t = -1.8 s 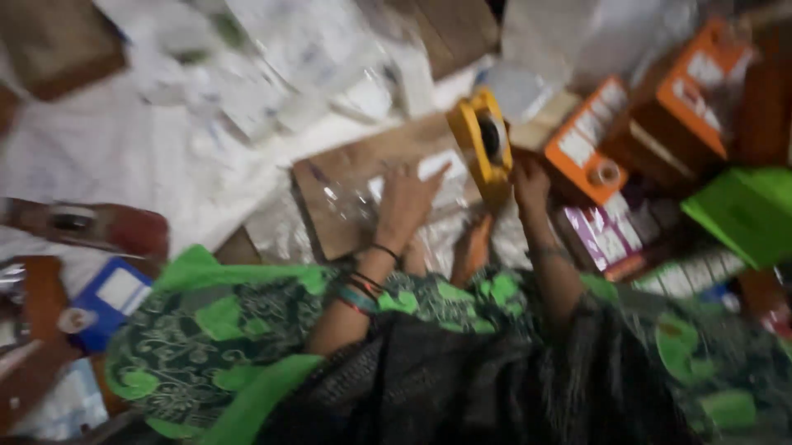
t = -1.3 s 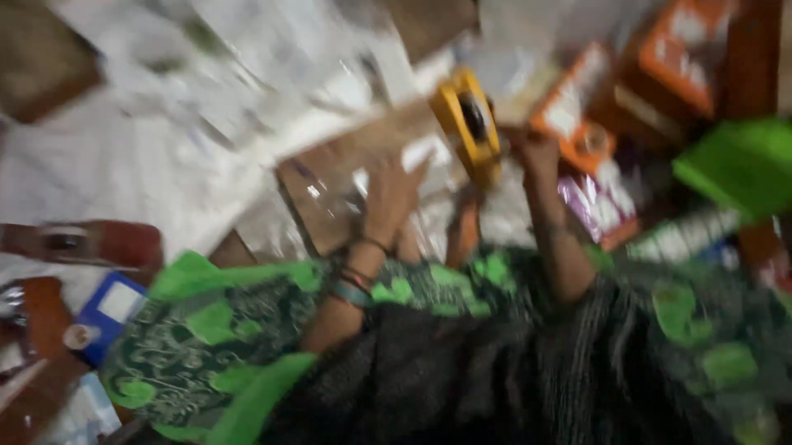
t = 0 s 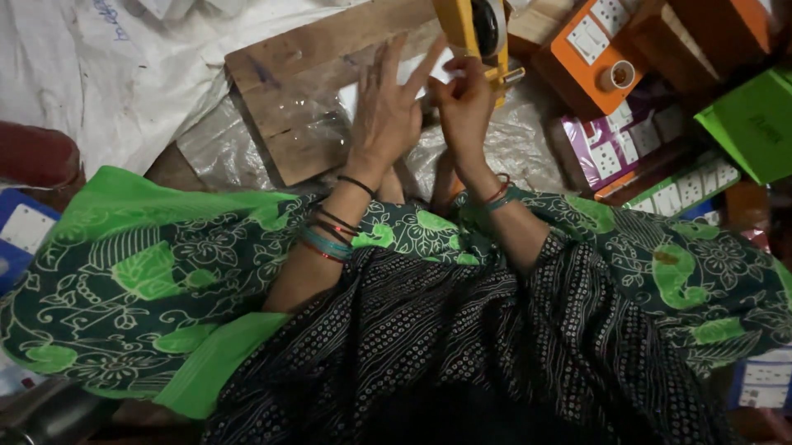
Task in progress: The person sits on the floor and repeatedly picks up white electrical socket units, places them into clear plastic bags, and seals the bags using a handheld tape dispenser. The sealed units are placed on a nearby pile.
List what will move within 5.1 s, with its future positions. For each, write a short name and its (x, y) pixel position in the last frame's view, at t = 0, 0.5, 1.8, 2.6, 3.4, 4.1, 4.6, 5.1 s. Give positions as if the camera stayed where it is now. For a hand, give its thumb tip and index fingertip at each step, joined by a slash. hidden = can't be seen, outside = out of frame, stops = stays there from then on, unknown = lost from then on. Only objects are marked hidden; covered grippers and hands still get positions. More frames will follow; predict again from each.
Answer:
white socket unit in clear plastic bag: (396, 89) (406, 74) (420, 101) (413, 69) (403, 82) (396, 80) (427, 74) (420, 69)
left hand: (413, 99)/(434, 42) (416, 89)/(433, 47) (427, 72)/(414, 20) (395, 76)/(394, 73) (443, 88)/(442, 84) (449, 60)/(447, 49) (467, 54)/(444, 38) (388, 31)/(400, 7)
right hand: (431, 77)/(445, 68) (427, 73)/(453, 65) (403, 112)/(411, 76) (426, 92)/(429, 53) (422, 121)/(419, 61) (413, 100)/(419, 60) (443, 87)/(444, 57) (474, 57)/(470, 44)

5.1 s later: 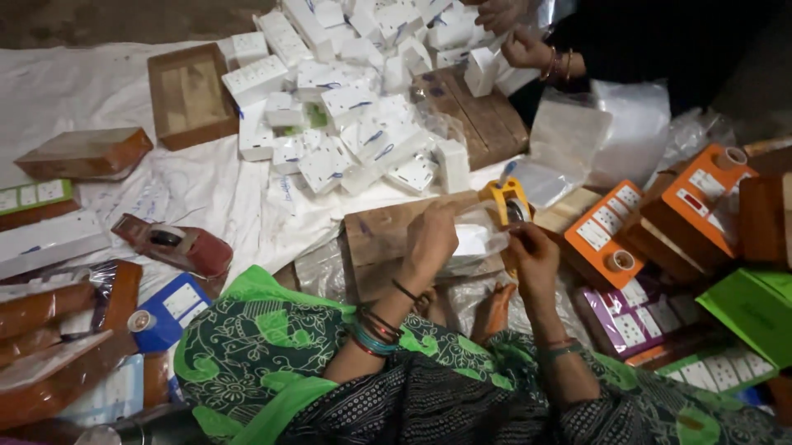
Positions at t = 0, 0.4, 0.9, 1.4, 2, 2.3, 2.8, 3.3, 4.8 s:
white socket unit in clear plastic bag: (470, 241) (468, 231) (459, 239) (456, 237) (460, 240) (468, 250) (463, 255) (461, 258) (451, 266)
left hand: (451, 218)/(460, 205) (513, 245)/(504, 217) (519, 227)/(514, 224) (520, 233)/(535, 205) (519, 215)/(523, 208) (483, 216)/(493, 209) (444, 223)/(443, 215) (458, 235)/(465, 233) (480, 237)/(480, 228)
right hand: (510, 240)/(507, 231) (546, 222)/(545, 214) (527, 228)/(528, 218) (549, 223)/(549, 217) (514, 237)/(515, 227) (488, 256)/(499, 242) (469, 286)/(493, 247) (451, 290)/(444, 259) (466, 246)/(480, 221)

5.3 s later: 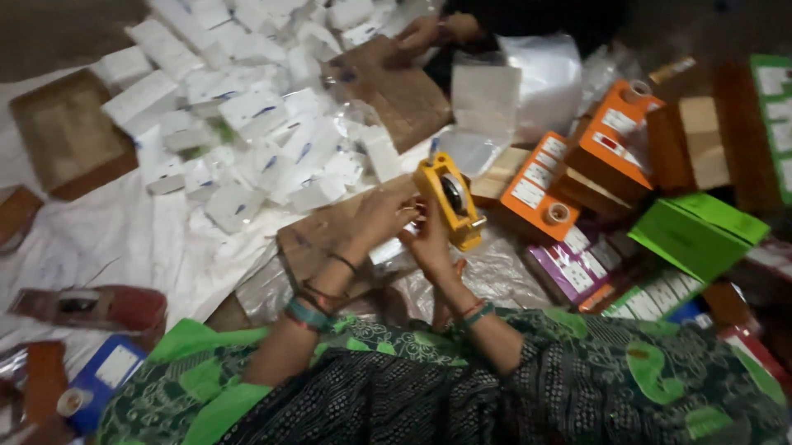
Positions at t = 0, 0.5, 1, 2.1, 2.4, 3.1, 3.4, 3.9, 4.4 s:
white socket unit in clear plastic bag: (391, 250) (397, 228) (399, 240) (409, 240) (411, 239) (400, 235) (401, 233) (403, 234) (404, 239)
left hand: (417, 220)/(413, 203) (387, 255)/(402, 228) (394, 227)/(385, 224) (402, 212)/(403, 205) (417, 242)/(408, 219) (411, 264)/(409, 236) (409, 262)/(400, 234) (407, 265)/(398, 234) (398, 235)/(367, 212)
right hand: (394, 229)/(411, 195) (417, 217)/(430, 191) (414, 225)/(422, 205) (408, 234)/(417, 209) (411, 234)/(420, 211) (417, 251)/(413, 229) (415, 250)/(410, 230) (412, 241)/(415, 213) (417, 235)/(408, 212)

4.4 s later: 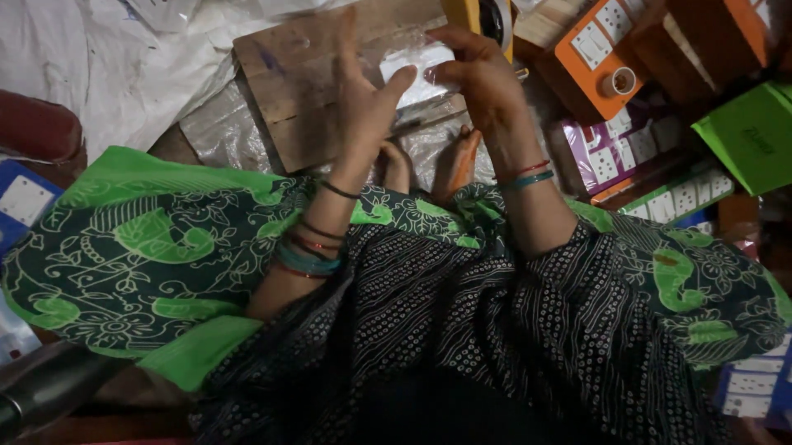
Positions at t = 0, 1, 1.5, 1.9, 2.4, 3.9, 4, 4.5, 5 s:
white socket unit in clear plastic bag: (418, 77) (420, 72) (438, 68) (428, 66) (432, 68) (431, 65) (432, 62) (425, 68) (422, 75)
left hand: (411, 69)/(372, 24) (419, 100)/(419, 77) (430, 98)/(426, 77) (421, 99)/(419, 82) (428, 99)/(424, 86) (432, 91)/(430, 78) (431, 90)/(429, 76) (435, 93)/(428, 68) (500, 158)/(475, 121)
right hand: (434, 75)/(428, 36) (456, 116)/(425, 81) (528, 35)/(536, 13) (511, 35)/(508, 38) (497, 88)/(496, 90) (452, 80)/(468, 62) (449, 81)/(467, 72) (422, 105)/(437, 90) (535, 25)/(541, 24)

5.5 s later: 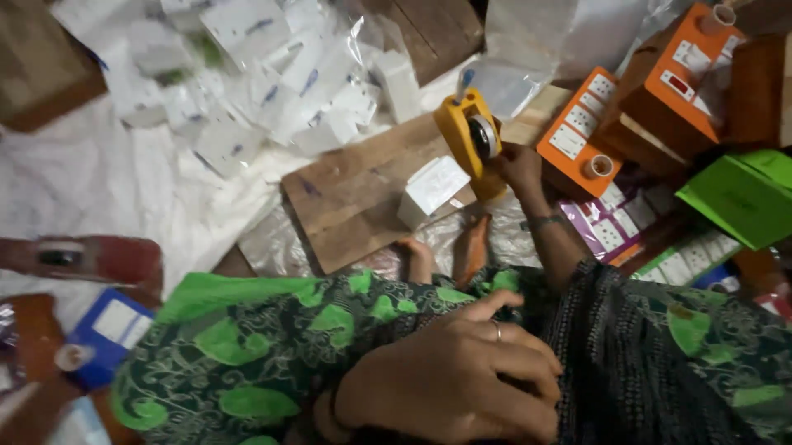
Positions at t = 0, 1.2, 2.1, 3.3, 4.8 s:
white socket unit in clear plastic bag: (433, 192) (441, 184) (445, 177) (440, 182) (432, 181)
left hand: (534, 443)/(537, 432) (445, 201)/(398, 163) (440, 191)/(448, 174) (451, 207)/(405, 165) (430, 198)/(393, 160)
right hand: (492, 151)/(495, 145) (510, 164)/(507, 162) (463, 188)/(470, 173) (506, 179)/(508, 182) (499, 176)/(494, 177)

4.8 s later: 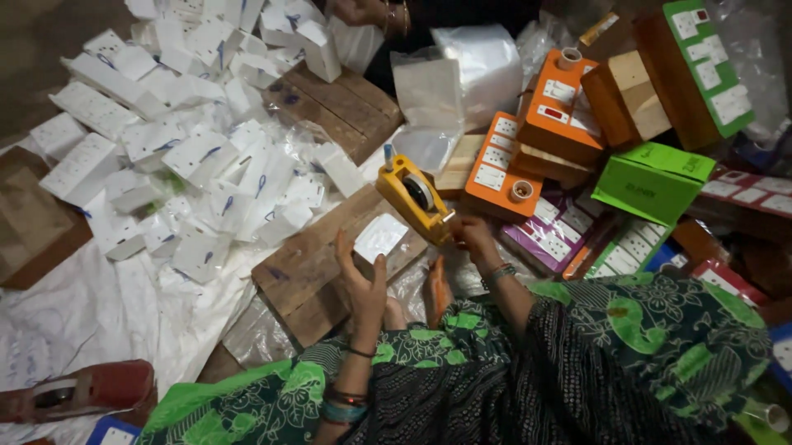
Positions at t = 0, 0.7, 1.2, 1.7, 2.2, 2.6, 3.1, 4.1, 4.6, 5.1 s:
white socket unit in clear plastic bag: (380, 241) (388, 238) (396, 236) (388, 236) (389, 233) (402, 237) (396, 234) (379, 242) (374, 258) (373, 257)
left hand: (382, 256)/(342, 232) (390, 256)/(375, 229) (397, 249)/(368, 229) (398, 249)/(365, 231) (396, 251)/(387, 232) (394, 252)/(389, 233) (403, 249)/(371, 227) (386, 256)/(359, 230) (407, 260)/(376, 234) (402, 251)/(371, 233)
right hand: (447, 220)/(444, 221) (431, 231)/(428, 228) (444, 208)/(440, 205) (391, 231)/(396, 222) (402, 233)/(404, 222) (412, 255)/(420, 233) (420, 260)/(432, 239) (443, 219)/(444, 205) unknown

